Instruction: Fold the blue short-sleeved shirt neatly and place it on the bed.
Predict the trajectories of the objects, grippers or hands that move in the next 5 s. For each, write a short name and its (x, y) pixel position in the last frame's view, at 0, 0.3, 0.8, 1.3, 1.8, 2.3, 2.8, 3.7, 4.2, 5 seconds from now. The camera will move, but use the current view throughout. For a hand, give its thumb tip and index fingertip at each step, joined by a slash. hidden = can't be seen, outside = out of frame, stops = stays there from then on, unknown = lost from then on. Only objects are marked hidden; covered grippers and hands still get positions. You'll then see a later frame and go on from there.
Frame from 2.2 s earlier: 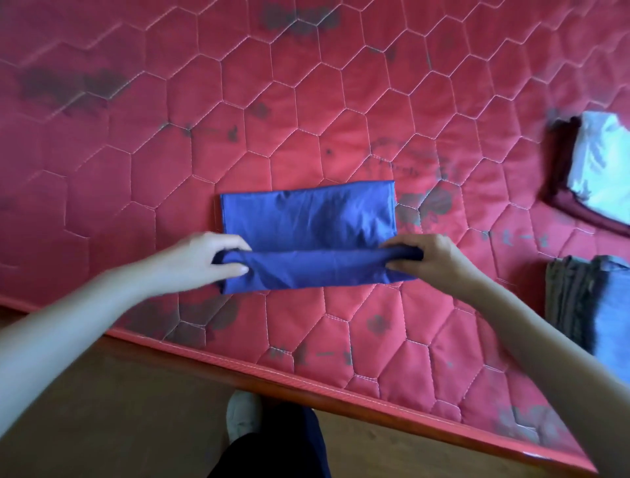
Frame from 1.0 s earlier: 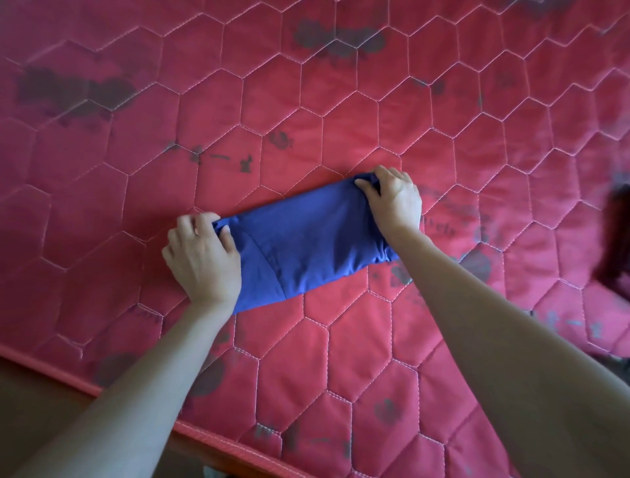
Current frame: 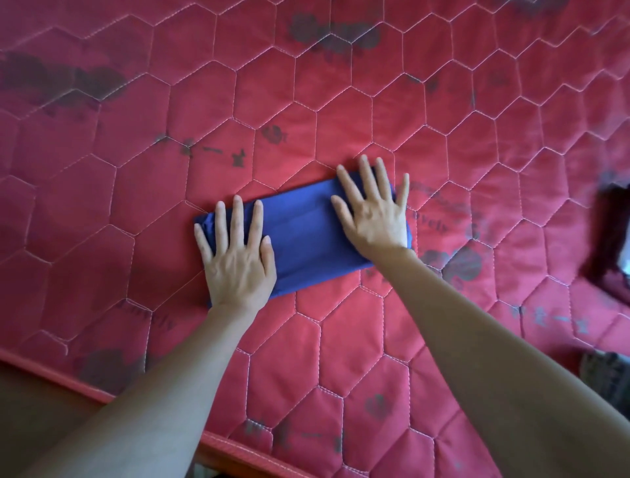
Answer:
blue short-sleeved shirt: (303, 237) (306, 241) (292, 346) (290, 357) (285, 365) (284, 380) (366, 407) outside outside outside
left hand: (261, 238)/(252, 205) (243, 237)/(227, 207) (239, 313)/(238, 276) (224, 343)/(223, 305) (217, 341)/(221, 301) (212, 359)/(211, 317) (286, 364)/(291, 315) outside outside outside
right hand: (337, 200)/(342, 171) (348, 202)/(358, 176) (350, 335)/(377, 310) (348, 384)/(382, 357) (345, 385)/(376, 360) (348, 397)/(378, 370) (447, 439)/(485, 409) outside outside outside

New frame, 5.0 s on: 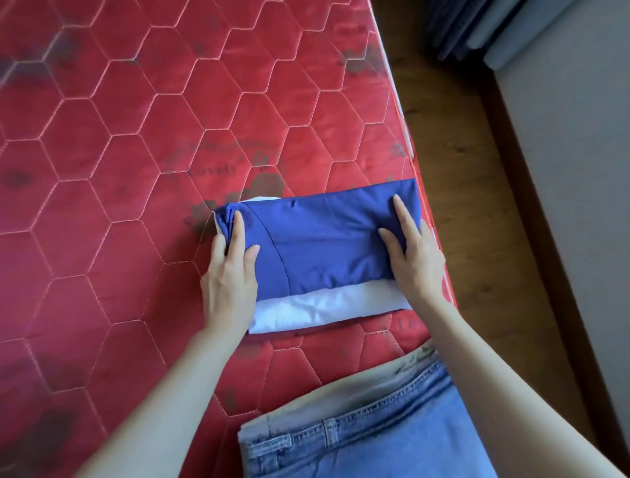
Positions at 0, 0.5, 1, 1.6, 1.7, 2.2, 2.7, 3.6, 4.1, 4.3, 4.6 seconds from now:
blue short-sleeved shirt: (320, 242) (324, 261) (321, 265) (321, 265) (321, 265) (317, 272) (340, 287) outside outside outside outside
folded white and maroon shirt stack: (323, 305) (323, 305) (323, 305) (323, 305) (323, 305) (308, 216) (331, 236) outside outside outside outside
left hand: (251, 247)/(234, 213) (258, 268)/(243, 237) (297, 252)/(283, 222) (269, 256)/(248, 225) (266, 258)/(238, 227) (256, 263)/(236, 225) (262, 275)/(246, 234) outside outside unknown
right hand: (384, 229)/(398, 198) (384, 246)/(397, 219) (328, 240)/(338, 213) (361, 237)/(390, 199) (369, 242)/(397, 205) (371, 257)/(395, 222) (394, 270)/(418, 224) outside/(499, 434) outside/(507, 448) outside outside/(430, 441)

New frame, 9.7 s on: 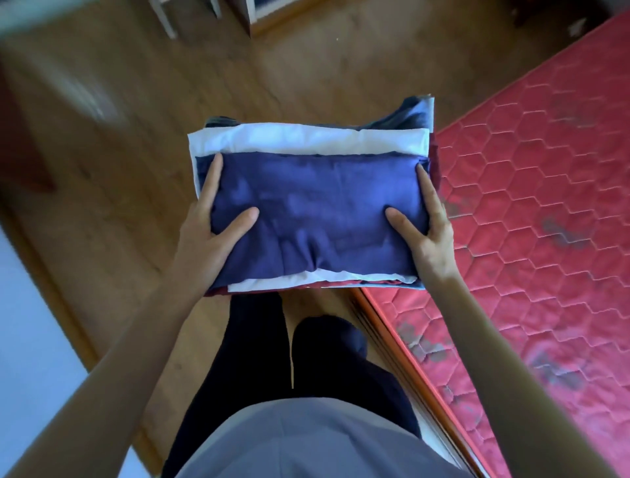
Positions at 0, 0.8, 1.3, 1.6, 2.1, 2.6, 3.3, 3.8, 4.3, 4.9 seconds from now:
blue short-sleeved shirt: (318, 214) outside outside outside outside outside outside outside stops
folded white and maroon shirt stack: (313, 139) outside outside outside outside outside outside outside stops
folded jeans and grey trousers stack: (407, 115) outside outside outside outside outside outside outside stops
left hand: (253, 208)/(221, 155) outside outside outside outside outside outside outside outside outside
right hand: (388, 209)/(418, 165) outside outside outside outside outside outside outside outside outside

